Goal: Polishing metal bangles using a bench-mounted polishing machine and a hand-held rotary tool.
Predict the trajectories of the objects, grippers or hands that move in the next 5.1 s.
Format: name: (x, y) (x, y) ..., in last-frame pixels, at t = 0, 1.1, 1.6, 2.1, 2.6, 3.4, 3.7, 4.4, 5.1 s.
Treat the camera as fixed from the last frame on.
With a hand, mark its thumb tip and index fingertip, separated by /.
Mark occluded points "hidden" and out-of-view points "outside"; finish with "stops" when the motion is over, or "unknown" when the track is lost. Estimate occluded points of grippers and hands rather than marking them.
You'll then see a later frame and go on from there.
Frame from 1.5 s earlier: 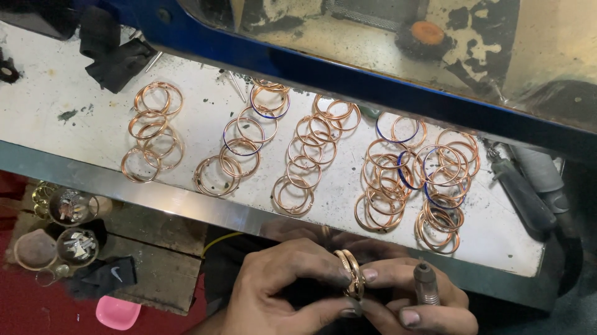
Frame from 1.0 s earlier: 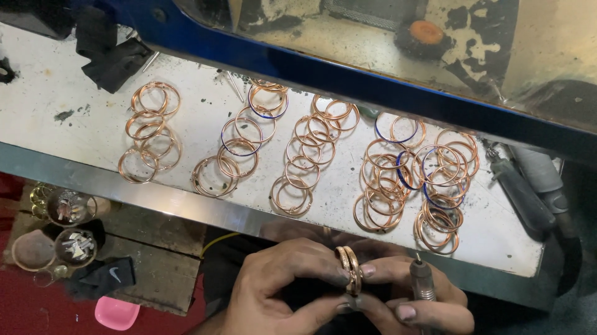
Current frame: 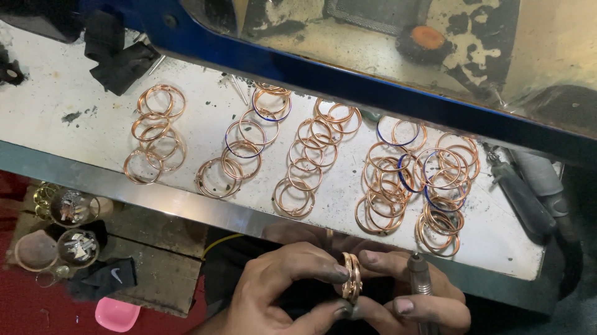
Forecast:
silver rotary tool handpiece: (423, 291) (413, 290) (412, 292) (410, 293) (411, 294) (411, 293) (411, 292) (409, 294) (405, 294)
right hand: (349, 304)/(406, 306) (345, 305)/(397, 300) (344, 308)/(395, 300) (343, 306)/(395, 302) (341, 304)/(396, 305) (335, 307)/(396, 304) (337, 304)/(396, 303) stops

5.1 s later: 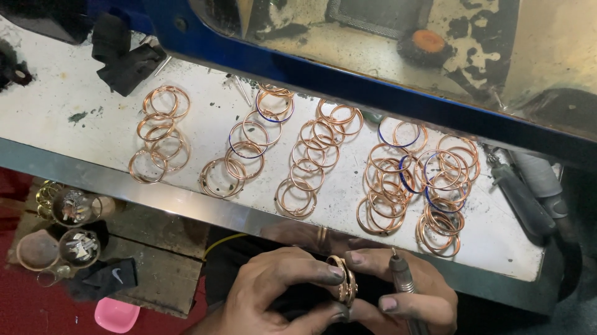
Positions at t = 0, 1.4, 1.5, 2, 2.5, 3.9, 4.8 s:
left hand: (346, 305)/(336, 275) (345, 310)/(335, 278) (345, 309)/(335, 277) (346, 307)/(335, 276) (343, 302)/(336, 273) (339, 303)/(331, 262) (343, 311)/(333, 271)

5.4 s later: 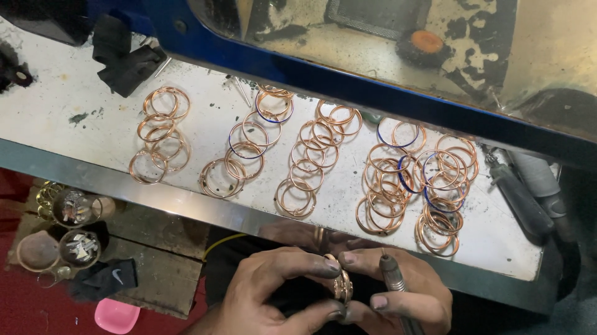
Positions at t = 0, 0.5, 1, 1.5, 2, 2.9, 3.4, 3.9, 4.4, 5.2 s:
patterned gold bangle: (339, 280) (339, 280) (338, 277) (338, 276) (341, 280) (342, 279) (343, 278) (352, 289) (355, 288) (345, 284)
shiny rose-gold bangles: (344, 280) (344, 280) (343, 277) (343, 276) (349, 281) (349, 281) (352, 279) (358, 289) (365, 290) (355, 285)
silver rotary tool handpiece: (398, 294) (397, 293) (399, 292) (401, 292) (401, 287) (400, 290) (408, 285) (400, 286) (413, 288) (413, 289)
left hand: (342, 306)/(332, 269) (341, 307)/(331, 266) (340, 300)/(330, 266) (340, 297)/(330, 266) (339, 302)/(335, 268) (343, 304)/(337, 276) (341, 302)/(333, 270) (353, 308)/(345, 280) (350, 323)/(330, 230) (355, 311)/(327, 230)
right hand: (340, 312)/(382, 299) (348, 310)/(381, 300) (338, 303)/(384, 300) (337, 302)/(386, 302) (341, 302)/(383, 294) (343, 296)/(385, 298) (339, 293)/(391, 292) (349, 300)/(389, 295) (349, 303)/(405, 302) (355, 299)/(404, 299)

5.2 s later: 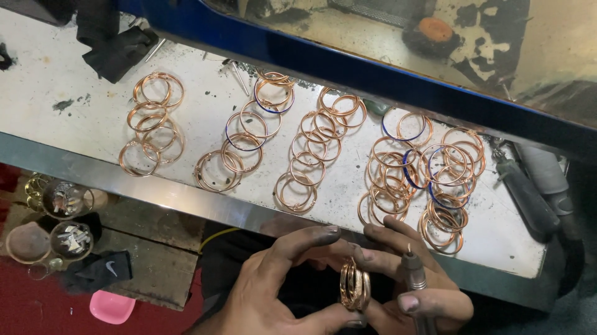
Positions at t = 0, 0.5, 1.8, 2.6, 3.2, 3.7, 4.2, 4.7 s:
patterned gold bangle: (348, 286) (346, 285) (343, 289) (333, 285) (331, 286) (339, 290) (339, 289) (349, 295)
shiny rose-gold bangles: (358, 287) (357, 286) (353, 290) (342, 285) (341, 286) (348, 290) (348, 289) (359, 295)
silver rotary tool handpiece: (418, 290) (418, 292) (417, 296) (441, 300) (418, 311) (412, 310) (410, 306) (415, 309)
left hand: (358, 314)/(330, 230) (357, 317)/(332, 234) (356, 301)/(333, 253) (335, 281)/(316, 261) (332, 278)/(312, 261) (337, 284)/(327, 264) (336, 281)/(331, 264) (343, 291)/(344, 269)
right hand: (357, 299)/(409, 302) (355, 297)/(406, 303) (353, 289)/(411, 308) (424, 330)/(440, 307) (423, 326)/(399, 304) (413, 313)/(384, 297) (412, 317)/(380, 297) (413, 319)/(386, 296)

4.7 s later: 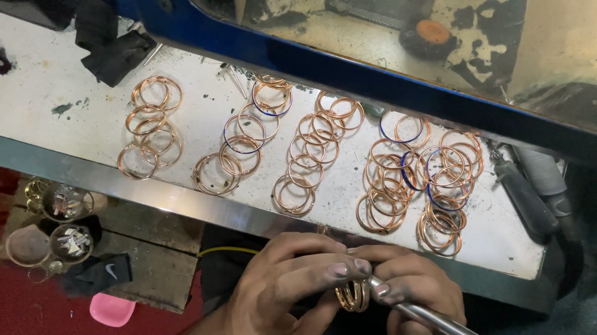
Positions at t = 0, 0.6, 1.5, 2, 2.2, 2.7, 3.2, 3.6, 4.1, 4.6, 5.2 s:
patterned gold bangle: (347, 295) (354, 296) (355, 298) (355, 298) (343, 285) (334, 273) (336, 271) (337, 272) (344, 282) stops
shiny rose-gold bangles: (357, 295) (365, 296) (366, 298) (366, 298) (354, 284) (346, 272) (348, 271) (349, 272) (357, 283) (357, 288) (354, 288)
silver rotary tool handpiece: (414, 309) (419, 312) (421, 315) (419, 315) (433, 302) (423, 301) (420, 301) (435, 290) (421, 291) (420, 293) (416, 294)
left hand: (342, 292)/(342, 269) (345, 298)/(355, 273) (346, 299)/(352, 270) (345, 298)/(350, 269) (341, 284)/(339, 255) (346, 286)/(325, 242) (353, 296)/(326, 233) (352, 299)/(328, 233) (358, 320)/(338, 244) (359, 327)/(340, 257) (357, 326)/(335, 251)
right hand: (412, 319)/(385, 297) (417, 323)/(386, 298) (400, 314)/(389, 304) (396, 308)/(390, 305) (449, 314)/(425, 293) (419, 304)/(417, 294) (421, 305)/(418, 292) (369, 284)/(427, 303) (353, 300)/(409, 302) stops

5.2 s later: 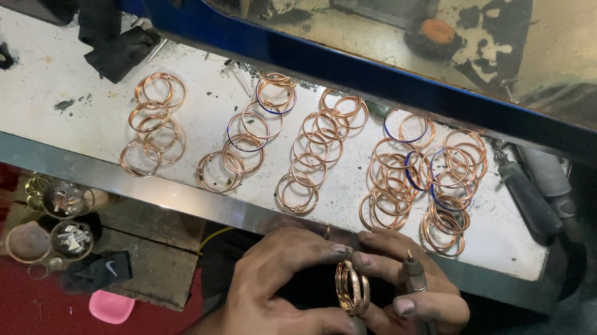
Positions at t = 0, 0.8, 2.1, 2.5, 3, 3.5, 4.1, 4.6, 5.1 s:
patterned gold bangle: (347, 287) (344, 289) (343, 286) (342, 282) (342, 284) (345, 289) (268, 256) (30, 100) (34, 101)
shiny rose-gold bangles: (357, 288) (355, 290) (356, 285) (353, 283) (352, 285) (356, 287) (366, 269) (358, 258) (357, 264)
silver rotary tool handpiece: (419, 295) (416, 294) (426, 293) (419, 293) (415, 294) (419, 283) (419, 268) (407, 254) (404, 258)
left hand: (360, 326)/(338, 252) (357, 322)/(336, 246) (353, 322)/(326, 236) (354, 320)/(328, 236) (352, 320)/(327, 238) (355, 318)/(332, 242) (284, 272)/(250, 211) (56, 126)/(8, 81) (96, 186)/(81, 177)
right hand: (356, 303)/(407, 303) (352, 306)/(406, 305) (349, 292)/(413, 309) (347, 292)/(406, 303) (345, 291)/(402, 306) (354, 296)/(388, 280) (360, 273)/(372, 238) (389, 270)/(369, 239) (389, 276)/(362, 237)

